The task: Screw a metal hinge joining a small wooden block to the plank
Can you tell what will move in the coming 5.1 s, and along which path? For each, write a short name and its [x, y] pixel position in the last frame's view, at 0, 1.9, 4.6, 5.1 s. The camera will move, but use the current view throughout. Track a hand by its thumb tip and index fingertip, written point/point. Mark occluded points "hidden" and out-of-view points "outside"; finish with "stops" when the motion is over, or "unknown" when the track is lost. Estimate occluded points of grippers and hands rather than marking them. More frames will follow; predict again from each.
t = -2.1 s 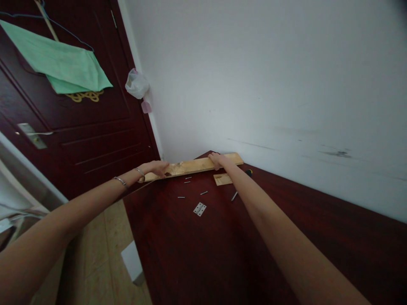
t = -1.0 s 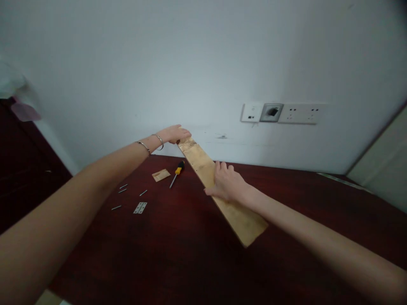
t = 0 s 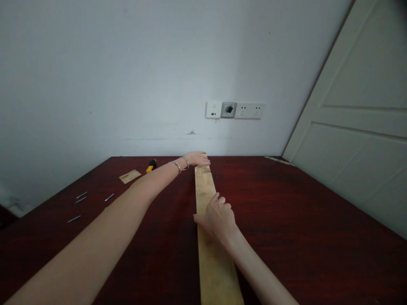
small wooden block: [130, 176] [130, 176] [130, 173] [159, 162]
right hand: [194, 216]/[218, 193] [194, 215]/[217, 194] [142, 177]/[133, 169] [170, 168]/[163, 152]

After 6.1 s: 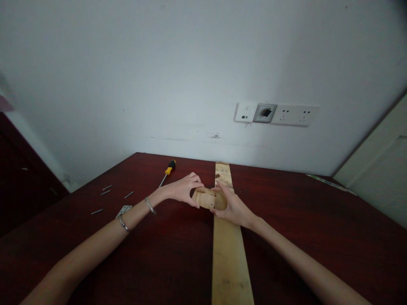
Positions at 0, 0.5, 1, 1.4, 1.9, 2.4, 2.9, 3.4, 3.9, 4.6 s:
small wooden block: [205, 198] [202, 205] stops
left hand: [198, 210]/[205, 192] [195, 216]/[200, 198] [197, 219]/[201, 200] [197, 219]/[202, 199] [198, 219]/[202, 199] [197, 215]/[201, 191] [192, 216]/[200, 191] [195, 217]/[200, 196] [195, 216]/[198, 199] [170, 196]/[176, 183]
right hand: [213, 212]/[216, 180] [223, 215]/[228, 185] [223, 215]/[227, 188] [223, 216]/[226, 188] [223, 216]/[224, 190] [224, 214]/[226, 188] [224, 213]/[226, 189] [223, 214]/[226, 190] [224, 214]/[225, 190] [223, 204]/[222, 188]

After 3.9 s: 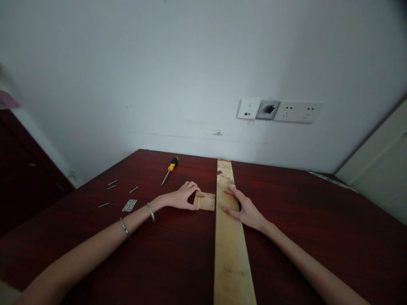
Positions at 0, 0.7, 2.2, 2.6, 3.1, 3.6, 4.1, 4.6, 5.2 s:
metal hinge: [129, 205] [129, 205] [129, 205] [141, 200] [199, 167] [217, 165] [218, 170] stops
left hand: [198, 210]/[201, 195] [173, 190]/[179, 178] [126, 213]/[133, 206] [136, 205]/[143, 197] [195, 171]/[199, 163] [214, 171]/[219, 162] [214, 176]/[219, 167] [212, 178]/[217, 164] [214, 176]/[218, 167]
right hand: [225, 209]/[227, 186] [225, 199]/[224, 184] [160, 211]/[154, 193] [176, 193]/[173, 177] [209, 173]/[208, 164] [219, 165]/[220, 161] [214, 172]/[216, 168] stops

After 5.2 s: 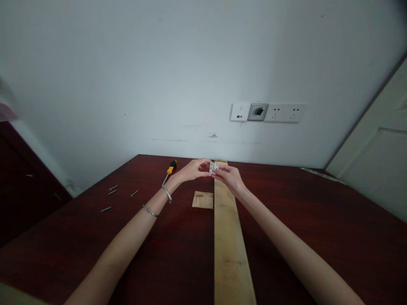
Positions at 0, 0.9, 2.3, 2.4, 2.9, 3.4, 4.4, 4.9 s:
left hand: [211, 175]/[214, 167] [212, 174]/[216, 163] [215, 177]/[219, 164] [215, 177]/[219, 165] [217, 177]/[219, 166] [217, 177]/[220, 166] [216, 169]/[216, 162] [222, 170]/[219, 173]
right hand: [212, 170]/[214, 168] [216, 166]/[215, 168] [215, 168]/[214, 168] [215, 168]/[214, 168] [215, 169]/[215, 170] [215, 169]/[215, 170] [222, 164]/[220, 166] [221, 165]/[220, 166]

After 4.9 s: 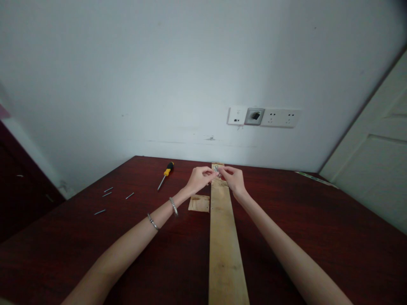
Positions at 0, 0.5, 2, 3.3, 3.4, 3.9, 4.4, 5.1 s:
metal hinge: [217, 172] [216, 170] [213, 171] [215, 171] [214, 171] [215, 173] [208, 181] [209, 189]
left hand: [218, 174]/[216, 176] [211, 169]/[211, 170] [215, 173]/[216, 173] [212, 170]/[214, 171] [212, 170]/[213, 171] [212, 172]/[211, 172] [207, 181]/[207, 182] [211, 189]/[210, 190]
right hand: [218, 168]/[217, 170] [217, 168]/[217, 169] [223, 161]/[220, 168] [216, 171]/[217, 173] [217, 171]/[217, 173] [216, 172]/[217, 173] [210, 189]/[212, 172] [211, 197]/[210, 186]

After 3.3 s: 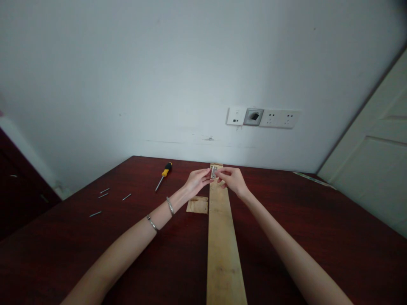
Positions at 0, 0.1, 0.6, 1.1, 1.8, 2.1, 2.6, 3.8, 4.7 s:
metal hinge: [214, 172] [213, 172] [214, 174] [206, 183] [208, 190] [208, 200] [208, 202] [210, 206] [209, 205]
left hand: [211, 171]/[213, 172] [210, 171]/[211, 172] [211, 173]/[210, 173] [205, 182]/[205, 183] [209, 190]/[208, 192] [202, 199]/[206, 192] [204, 209]/[208, 197] [206, 214]/[206, 203] [204, 215]/[207, 202]
right hand: [215, 172]/[216, 174] [215, 172]/[216, 174] [215, 174]/[216, 174] [208, 190]/[210, 173] [209, 198]/[209, 187] [209, 208]/[208, 197] [208, 207]/[208, 199] [213, 212]/[212, 203] [213, 211]/[211, 203]

